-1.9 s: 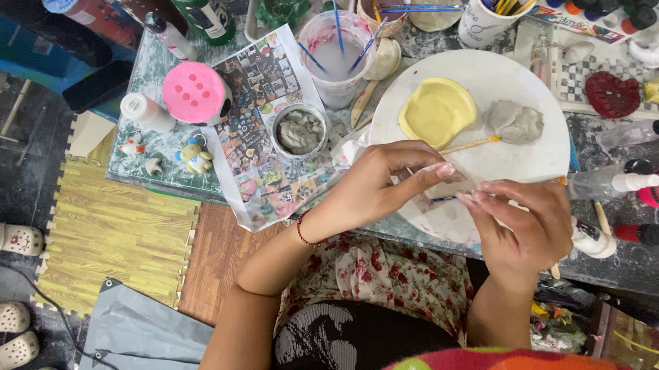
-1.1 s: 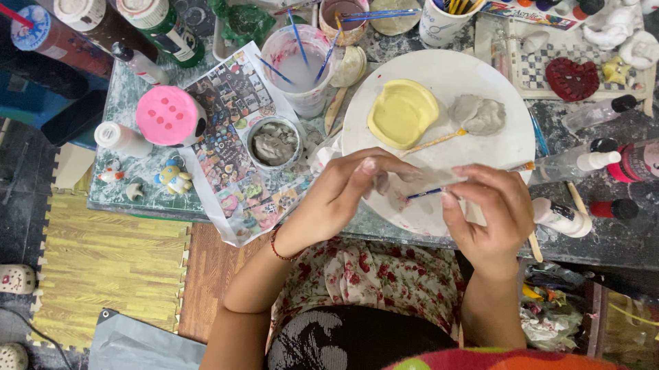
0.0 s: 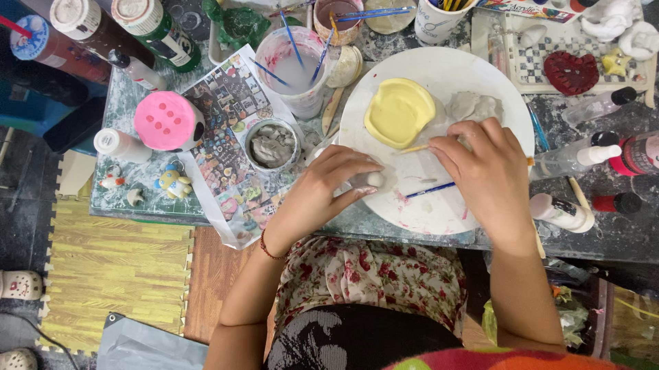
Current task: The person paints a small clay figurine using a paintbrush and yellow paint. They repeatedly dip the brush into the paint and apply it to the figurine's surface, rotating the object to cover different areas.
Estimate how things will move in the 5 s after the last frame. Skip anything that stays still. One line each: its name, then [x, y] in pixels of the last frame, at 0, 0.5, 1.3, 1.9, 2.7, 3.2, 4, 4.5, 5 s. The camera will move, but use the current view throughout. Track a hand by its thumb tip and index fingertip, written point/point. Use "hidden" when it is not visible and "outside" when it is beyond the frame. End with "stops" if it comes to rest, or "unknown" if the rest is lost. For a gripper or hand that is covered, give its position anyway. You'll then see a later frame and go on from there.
small gray clay figurine: [372, 180] [403, 189] [411, 226] [406, 227] stops
yellow-tipped sculpting tool: [422, 147] [477, 217] [465, 272] [452, 270] [441, 264] [443, 271] [448, 265] [455, 270] [445, 261]
left hand: [366, 195]/[375, 168] [398, 212]/[401, 161] [404, 254]/[427, 209] [403, 254]/[422, 213] [397, 245]/[416, 205] [396, 243]/[413, 208] [402, 250]/[417, 206] stops
right hand: [435, 155]/[436, 144] [474, 218]/[494, 206] [455, 277]/[480, 278] [442, 274]/[468, 271] [430, 270]/[458, 269] [435, 275]/[463, 275] [441, 265]/[469, 259] [453, 275]/[479, 272] [436, 265]/[463, 258]

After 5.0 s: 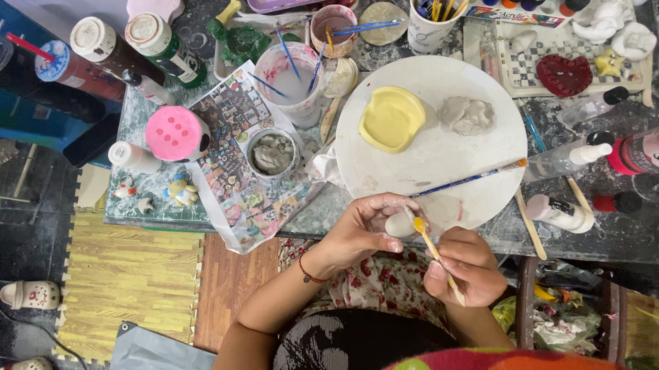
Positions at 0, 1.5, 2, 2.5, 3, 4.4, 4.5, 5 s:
yellow-tipped sculpting tool: [440, 261] [450, 227] [471, 228] [470, 227] [482, 222] [480, 228] [465, 225] [504, 209]
left hand: [401, 248]/[417, 207] [387, 229]/[397, 175] [392, 234]/[402, 185] [394, 234]/[404, 190] [392, 233]/[402, 188] [392, 231]/[403, 192] [392, 232]/[405, 192] [392, 230]/[397, 189]
right hand: [432, 266]/[459, 259] [443, 227]/[458, 219] [471, 226]/[483, 219] [473, 228]/[483, 219] [484, 223]/[493, 216] [478, 229]/[489, 222] [467, 227]/[479, 217] [507, 205]/[513, 205]

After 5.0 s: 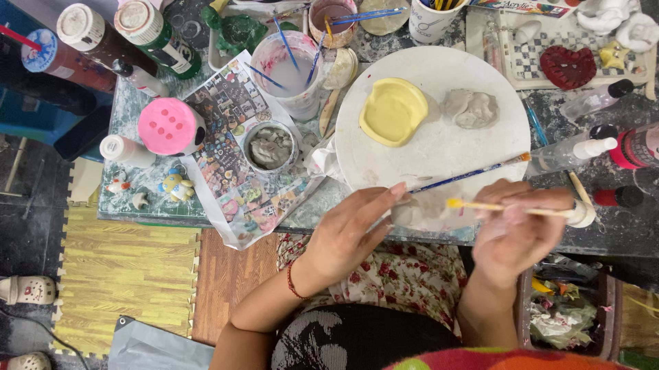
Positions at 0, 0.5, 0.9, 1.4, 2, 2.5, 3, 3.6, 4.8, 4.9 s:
small gray clay figurine: [405, 213] [386, 197] [379, 190] [387, 190] [398, 211] [401, 211] [399, 212] [398, 213] [399, 205] [399, 205]
yellow-tipped sculpting tool: [511, 209] [457, 164] stops
thin gray clay strip: [421, 177] [421, 177] [421, 178] [420, 180] [416, 219] [413, 221] [413, 223] [412, 225] [423, 216] [420, 217]
left hand: [393, 226]/[398, 185] [379, 217]/[374, 173] [369, 192]/[383, 170] [372, 186]/[398, 168] [386, 206]/[415, 189] [385, 210]/[413, 191] [385, 209]/[413, 193] [384, 208]/[412, 193] [386, 209]/[404, 190] [384, 208]/[402, 185]
right hand: [510, 201]/[516, 201] [449, 174]/[454, 161] [425, 187]/[429, 175] [436, 183]/[441, 170] [410, 235]/[425, 225] [398, 233]/[413, 222] [396, 240]/[414, 216] [415, 231]/[431, 225] [437, 215]/[428, 211] [434, 216]/[425, 210]

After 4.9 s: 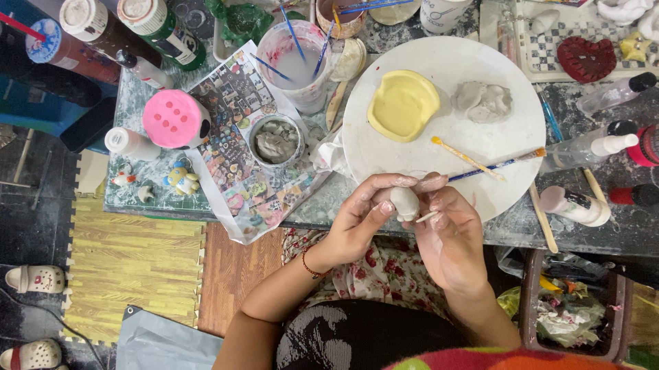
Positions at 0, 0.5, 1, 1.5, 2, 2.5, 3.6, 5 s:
small gray clay figurine: [405, 203] [406, 201] [406, 202] [407, 204] [407, 209] [408, 212] [408, 220] [407, 185]
thin gray clay strip: [426, 217] [425, 214] [424, 215] [421, 216] [419, 219] [409, 227] hidden hidden
left hand: [389, 206]/[408, 182] [390, 205]/[409, 182] [391, 204]/[410, 182] [392, 206]/[411, 185] [391, 210]/[411, 189] [392, 207]/[421, 196] [399, 229]/[404, 208] [411, 205]/[405, 174]
right hand: [441, 215]/[432, 208] [443, 214]/[433, 207] [443, 217]/[433, 209] [434, 217]/[429, 207] [431, 219]/[430, 208] [420, 228]/[426, 221] [393, 234]/[433, 198] [466, 169]/[478, 156]

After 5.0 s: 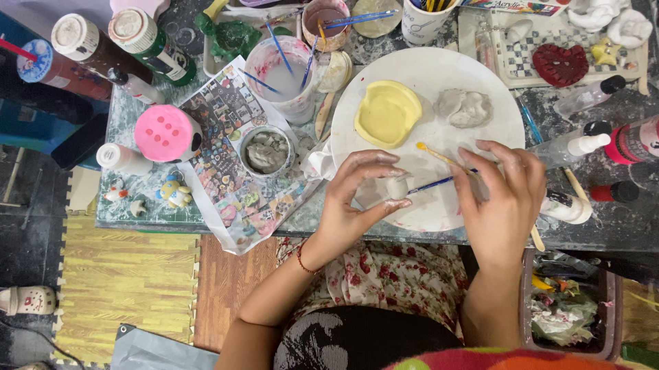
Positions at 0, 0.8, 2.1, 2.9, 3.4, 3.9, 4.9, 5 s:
small gray clay figurine: [397, 186] [406, 201] [406, 182] [409, 189] [406, 186] [408, 193] [413, 200] [415, 201]
yellow-tipped sculpting tool: [449, 161] [435, 220] [446, 205] [474, 210] [469, 205] [467, 216] [471, 220] [470, 223]
left hand: [403, 206]/[396, 175] [406, 212]/[404, 206] [393, 197]/[404, 159] [400, 205]/[411, 174] [401, 202]/[409, 171] [400, 205]/[416, 174] [402, 210]/[422, 186] [403, 211]/[424, 188]
right hand: [454, 169]/[465, 156] [396, 215]/[423, 194] [453, 207]/[463, 202] [483, 210]/[489, 206] [483, 211]/[478, 205] [475, 219]/[478, 209] [474, 219]/[486, 210] [475, 224]/[487, 211]

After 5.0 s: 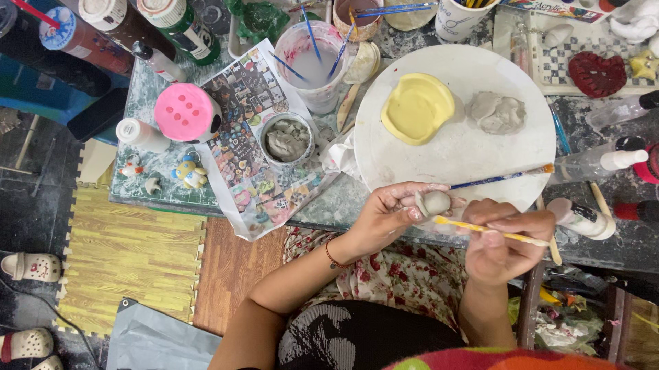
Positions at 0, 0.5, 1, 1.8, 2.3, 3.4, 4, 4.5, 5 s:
small gray clay figurine: [432, 203] [434, 204] [435, 207] [438, 212] [439, 217] [440, 222] [423, 198] [420, 196] [416, 193]
yellow-tipped sculpting tool: [491, 231] [500, 224] [500, 229] [502, 228] [501, 233] [513, 230] [453, 251] stops
left hand: [421, 212]/[443, 191] [421, 214]/[443, 190] [422, 214]/[443, 198] [424, 217]/[446, 199] [427, 222]/[448, 203] [432, 233]/[448, 210] [428, 219]/[418, 187] [426, 219]/[414, 186] [425, 214]/[408, 183]
right hand: [494, 232]/[508, 220] [499, 223]/[514, 217] [491, 232]/[500, 226] [488, 228]/[503, 225] [490, 232]/[504, 224] [508, 233]/[516, 225] [447, 253]/[456, 248] [444, 249]/[456, 243] [443, 245]/[455, 245]

